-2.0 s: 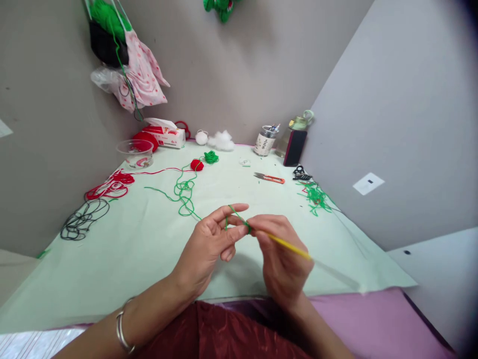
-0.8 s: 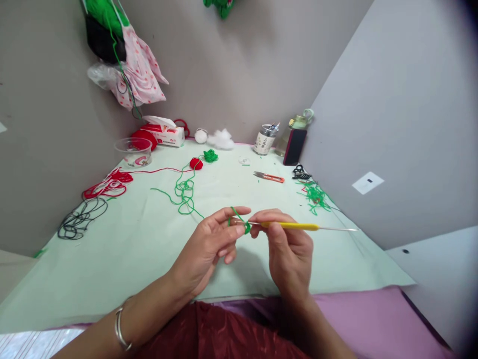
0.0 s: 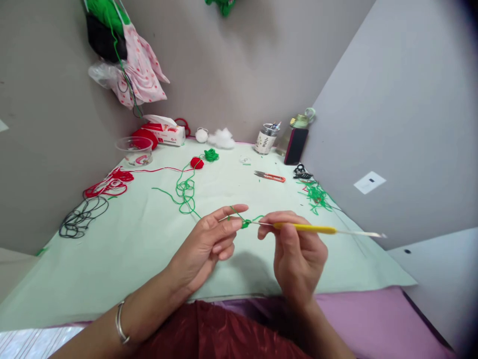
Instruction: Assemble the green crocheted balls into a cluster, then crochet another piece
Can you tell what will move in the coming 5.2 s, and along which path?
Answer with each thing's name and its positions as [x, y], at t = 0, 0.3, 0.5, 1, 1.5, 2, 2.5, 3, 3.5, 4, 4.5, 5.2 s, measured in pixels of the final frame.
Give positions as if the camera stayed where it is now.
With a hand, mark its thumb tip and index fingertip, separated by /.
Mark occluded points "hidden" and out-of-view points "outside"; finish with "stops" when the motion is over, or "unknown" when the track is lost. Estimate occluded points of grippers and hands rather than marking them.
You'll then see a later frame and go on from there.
yellow-handled crochet hook: [305, 228] [294, 235] [279, 255] [294, 219] [305, 245] [297, 219] [303, 246] [276, 264] [296, 220] [285, 264] [272, 266] [294, 229]
right hand: [277, 225]/[263, 221] [262, 229]/[251, 222] [260, 232]/[250, 223] [277, 221]/[261, 219] [271, 231]/[259, 223] [280, 220]/[264, 220] [269, 231]/[258, 223] [258, 233]/[249, 225] [278, 221]/[263, 219] [261, 238]/[249, 228] [256, 234]/[246, 226] [271, 224]/[259, 220]

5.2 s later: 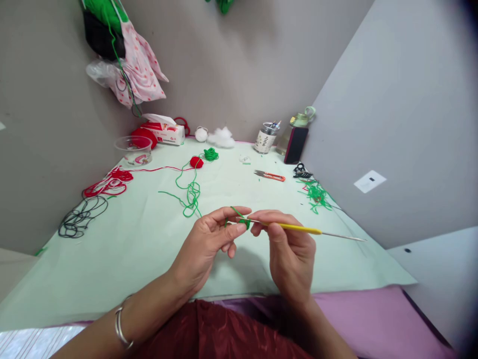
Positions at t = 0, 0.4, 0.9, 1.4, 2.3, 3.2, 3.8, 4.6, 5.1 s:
yellow-handled crochet hook: [294, 227] [298, 223] [307, 250] [301, 256] [274, 280] [294, 224] [292, 240] [296, 225] [295, 217]
left hand: [249, 224]/[252, 212] [248, 222]/[248, 210] [247, 222]/[246, 210] [243, 225]/[246, 211] [249, 225]/[246, 202] [249, 227]/[253, 207] [246, 220]/[246, 204] [248, 221]/[249, 205] [247, 226]/[249, 212]
right hand: [270, 223]/[258, 219] [281, 220]/[267, 219] [271, 235]/[258, 230] [261, 240]/[251, 236] [253, 241]/[243, 231] [279, 220]/[265, 222] [258, 231]/[247, 224] [268, 222]/[259, 219] [282, 217]/[266, 219]

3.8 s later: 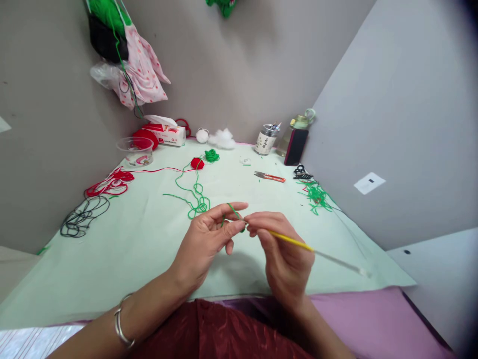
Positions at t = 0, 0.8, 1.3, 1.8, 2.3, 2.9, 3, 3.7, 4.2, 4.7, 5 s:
yellow-handled crochet hook: [291, 241] [295, 227] [295, 218] [311, 252] [311, 252] [300, 233] [302, 233] [275, 262] [295, 224] [300, 261] [311, 238]
right hand: [258, 232]/[247, 225] [268, 223]/[260, 221] [282, 218]/[266, 220] [273, 239]/[262, 231] [274, 237]/[262, 231] [273, 223]/[261, 221] [276, 224]/[263, 222] [257, 231]/[249, 223] [272, 221]/[260, 218] [262, 240]/[250, 231] [275, 230]/[263, 224]

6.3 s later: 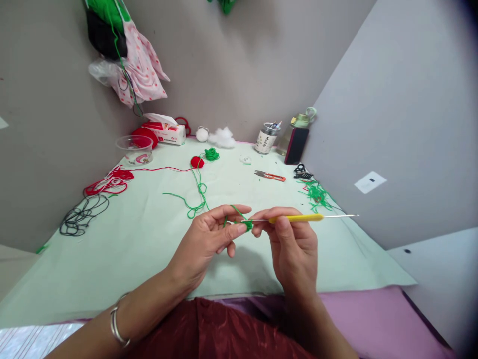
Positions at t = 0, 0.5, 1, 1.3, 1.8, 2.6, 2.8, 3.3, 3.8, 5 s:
yellow-handled crochet hook: [296, 218] [311, 236] [280, 268] [298, 237] [289, 230] [295, 214] [290, 214] [296, 218] [300, 272] [287, 228]
right hand: [280, 217]/[266, 217] [278, 229]/[263, 225] [260, 235]/[247, 227] [266, 225]/[254, 221] [268, 223]/[256, 219] [282, 212]/[269, 217] [278, 215]/[265, 220] [282, 217]/[267, 218] [265, 245]/[251, 237] [265, 222]/[255, 218]

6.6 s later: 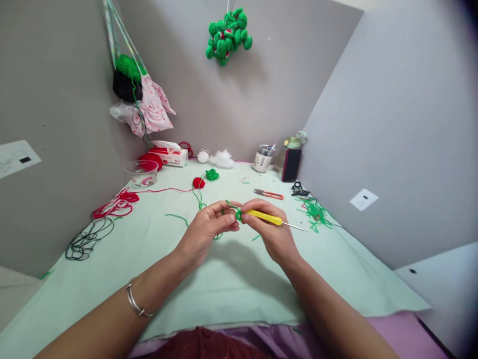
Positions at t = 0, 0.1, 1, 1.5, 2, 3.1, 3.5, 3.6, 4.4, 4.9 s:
yellow-handled crochet hook: [265, 216] [266, 217] [269, 214] [244, 211] [235, 217] [286, 249] [277, 271] [277, 278] [275, 295] [285, 263]
small green crochet piece with yarn: [238, 214] [239, 215] [243, 212] [225, 201] [219, 207] [254, 238] [246, 245] [247, 244] [244, 247] [244, 252]
left hand: [240, 215]/[243, 207] [237, 215]/[240, 206] [231, 207]/[234, 195] [225, 200]/[226, 194] [220, 202]/[219, 201] [254, 236]/[250, 216] [248, 246]/[244, 220] [248, 245]/[246, 224] [247, 245]/[240, 219] [245, 245]/[243, 222]
right hand: [243, 215]/[243, 212] [243, 215]/[244, 213] [245, 213]/[250, 212] [228, 207]/[226, 203] [222, 216]/[215, 204] [266, 240]/[256, 227] [250, 251]/[246, 240] [252, 254]/[248, 241] [253, 262]/[244, 251] [260, 253]/[252, 247]

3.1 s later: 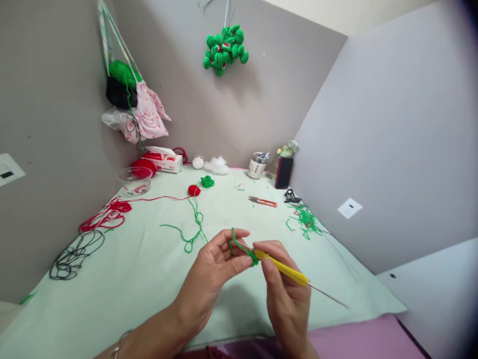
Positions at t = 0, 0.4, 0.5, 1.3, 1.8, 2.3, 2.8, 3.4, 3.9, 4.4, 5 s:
yellow-handled crochet hook: [284, 268] [276, 291] [276, 298] [274, 317] [283, 282] [287, 277] [298, 287] [278, 313] [291, 296] [285, 293] [287, 271]
small green crochet piece with yarn: [253, 257] [245, 263] [246, 263] [243, 265] [243, 270] [243, 272] [239, 273] [242, 270] [238, 268] [241, 271] [240, 268]
left hand: [253, 256]/[248, 233] [247, 266]/[242, 237] [247, 265]/[244, 240] [246, 264]/[238, 235] [244, 264]/[241, 238] [245, 269]/[240, 234] [240, 266]/[236, 237] [244, 269]/[240, 241] [240, 266]/[239, 242] [244, 270]/[242, 244] [242, 267]/[243, 246]
right hand: [264, 258]/[255, 246] [249, 269]/[246, 260] [250, 271]/[248, 261] [251, 280]/[244, 272] [259, 271]/[251, 267] [266, 269]/[255, 266] [269, 278]/[254, 276] [247, 288]/[238, 280] [266, 281]/[253, 273] [251, 276]/[242, 271] [262, 265]/[252, 263]

